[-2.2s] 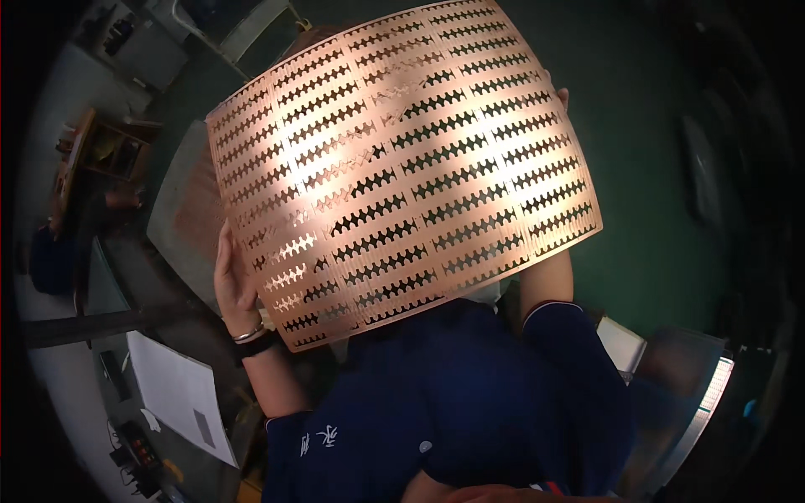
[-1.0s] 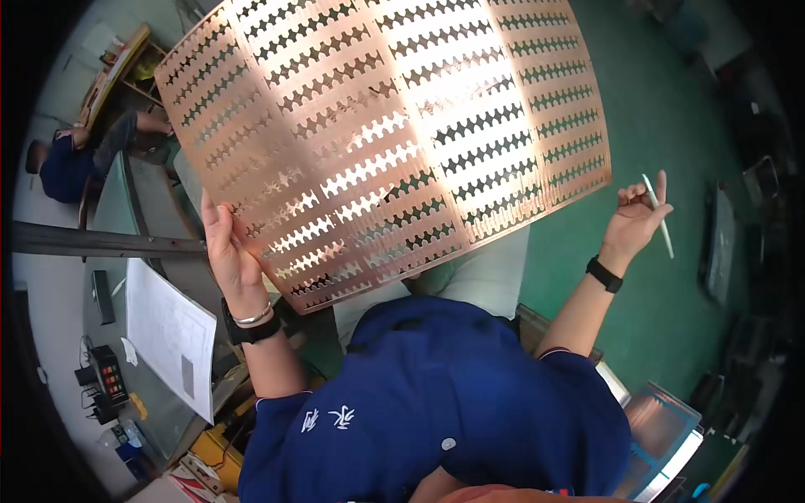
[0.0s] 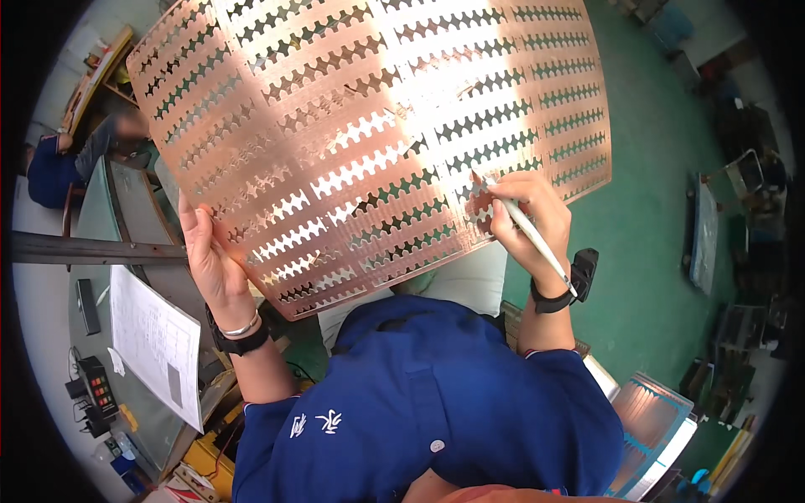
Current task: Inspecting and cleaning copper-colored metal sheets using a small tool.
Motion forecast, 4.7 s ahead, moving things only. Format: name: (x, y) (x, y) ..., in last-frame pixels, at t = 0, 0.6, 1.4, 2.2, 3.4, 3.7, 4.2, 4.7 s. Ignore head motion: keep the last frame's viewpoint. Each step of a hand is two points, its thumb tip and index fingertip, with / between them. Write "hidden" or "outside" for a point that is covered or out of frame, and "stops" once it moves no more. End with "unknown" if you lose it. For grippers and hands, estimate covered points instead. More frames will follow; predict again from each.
perforated copper sheet: (387, 132) (384, 127) (380, 111) (383, 121) (387, 116) (397, 114) (377, 100) (376, 93)
white pen-shaped scraper tool: (526, 231) (505, 234) (519, 228) (580, 211) (443, 253) (503, 206) (606, 175) (589, 200)
left hand: (198, 213)/(190, 182) (201, 213)/(190, 182) (202, 215)/(190, 184) (207, 208)/(199, 181) (231, 195)/(221, 167) (226, 191)/(218, 166) (219, 199)/(210, 169) (260, 195)/(260, 182)
right hand: (498, 201)/(502, 189) (488, 206)/(487, 185) (496, 193)/(500, 179) (563, 167)/(559, 148) (409, 240)/(406, 232) (480, 186)/(470, 167) (600, 155)/(588, 135) (571, 179)/(567, 164)

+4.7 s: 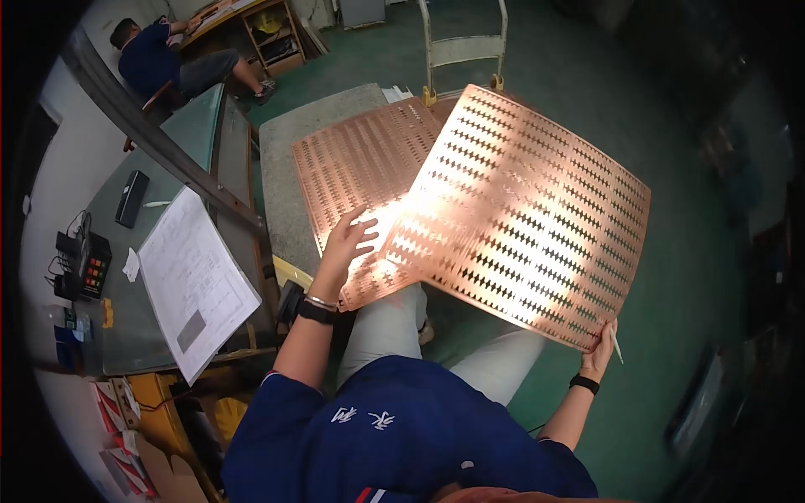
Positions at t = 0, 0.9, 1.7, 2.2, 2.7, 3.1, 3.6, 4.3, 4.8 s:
perforated copper sheet: (535, 216) (505, 126) stops
perforated copper sheet: (371, 182) (391, 194) (399, 192) (450, 204) (520, 224) (515, 239) (520, 239) (516, 239) (506, 229)
white pen-shaped scraper tool: (616, 345) (553, 224) (550, 260) (547, 291) (631, 328) (638, 333) stops
left hand: (361, 221)/(362, 208) (341, 316)/(340, 304) (400, 299)/(402, 297) (444, 331)/(451, 332) (321, 202)/(330, 194) (362, 197)/(380, 201) (367, 210)/(374, 208) (342, 216)/(346, 216) (326, 214)/(327, 211)
right hand: (610, 322)/(611, 308) (547, 213)/(547, 218) (505, 272)/(498, 265) (538, 268)/(536, 256) (626, 300)/(622, 284) (631, 302)/(627, 288) stops

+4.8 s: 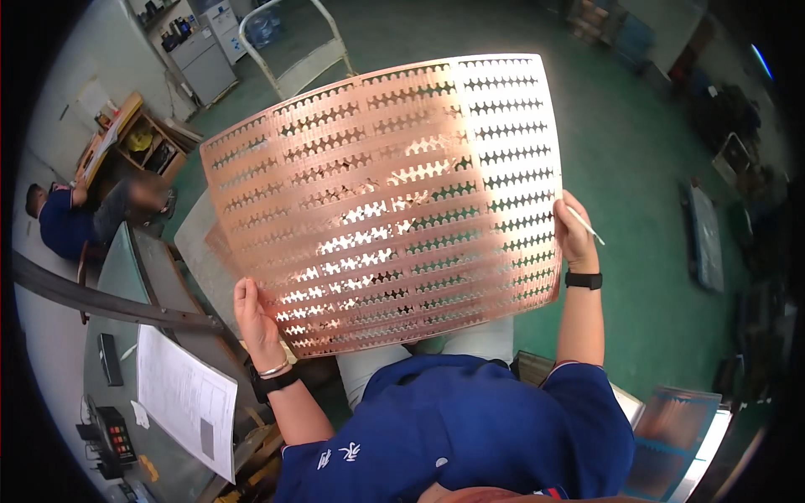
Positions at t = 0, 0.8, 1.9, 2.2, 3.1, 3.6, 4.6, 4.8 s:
perforated copper sheet: (392, 207) (353, 201) (434, 228) (400, 199) (340, 182) (375, 195) (369, 112) (358, 131)
perforated copper sheet: (219, 245) (219, 245) (219, 245) (219, 245) (219, 245) (219, 245) (273, 222) (266, 230)
white pen-shaped scraper tool: (584, 225) (603, 206) (598, 237) (596, 246) (577, 246) (561, 266) (463, 167) (455, 207)
left hand: (249, 283)/(250, 280) (247, 274)/(245, 264) (273, 278)/(266, 255) (249, 288)/(243, 265) unknown
right hand: (560, 198)/(545, 192) (595, 175)/(591, 158) (577, 186)/(557, 164) (594, 214)/(569, 193) (560, 218)/(553, 200) (554, 236)/(527, 219) (444, 158)/(441, 160) (437, 203)/(432, 202)

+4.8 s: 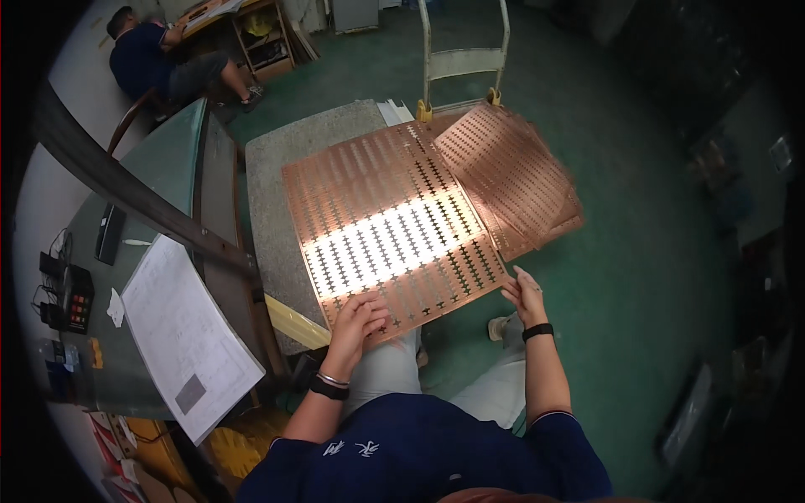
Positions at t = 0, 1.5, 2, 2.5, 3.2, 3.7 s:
perforated copper sheet: (387, 229) (415, 249) (471, 270) (550, 330) stops
white pen-shaped scraper tool: (533, 284) (476, 331) (552, 345) (620, 407) (622, 408) (626, 401)
left hand: (367, 303)/(377, 296) (342, 329)/(348, 318) (344, 306)/(349, 294) (393, 261)/(400, 255) (378, 266)/(383, 267) (374, 266)/(392, 260)
right hand: (522, 272)/(516, 267) (458, 315)/(454, 317) (547, 328)/(545, 315) (623, 384)/(621, 371) (625, 385)/(622, 369) (630, 377)/(627, 362)

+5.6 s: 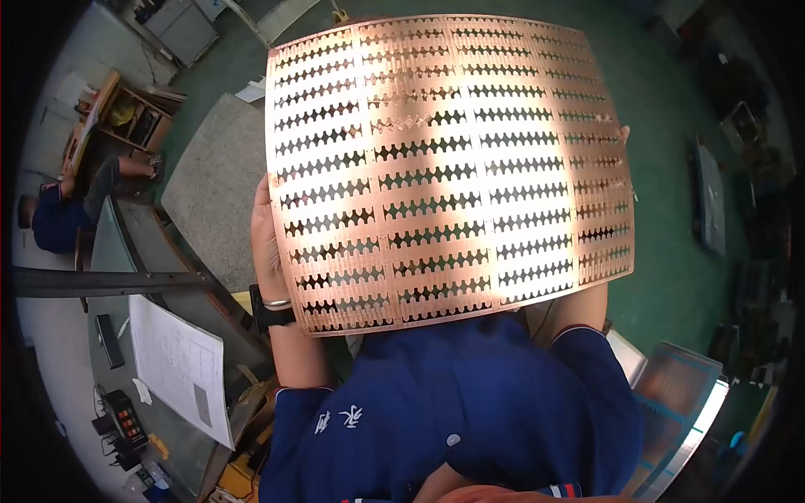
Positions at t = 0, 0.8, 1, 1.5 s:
perforated copper sheet: (465, 166) (479, 172) (457, 147) (426, 130)
left hand: (278, 189)/(284, 166) (288, 212)/(294, 189) (280, 216)/(279, 192) (267, 211)/(261, 187)
right hand: (646, 150)/(627, 122) (627, 134)/(613, 105) (626, 136)/(615, 109) (610, 177)/(598, 152)

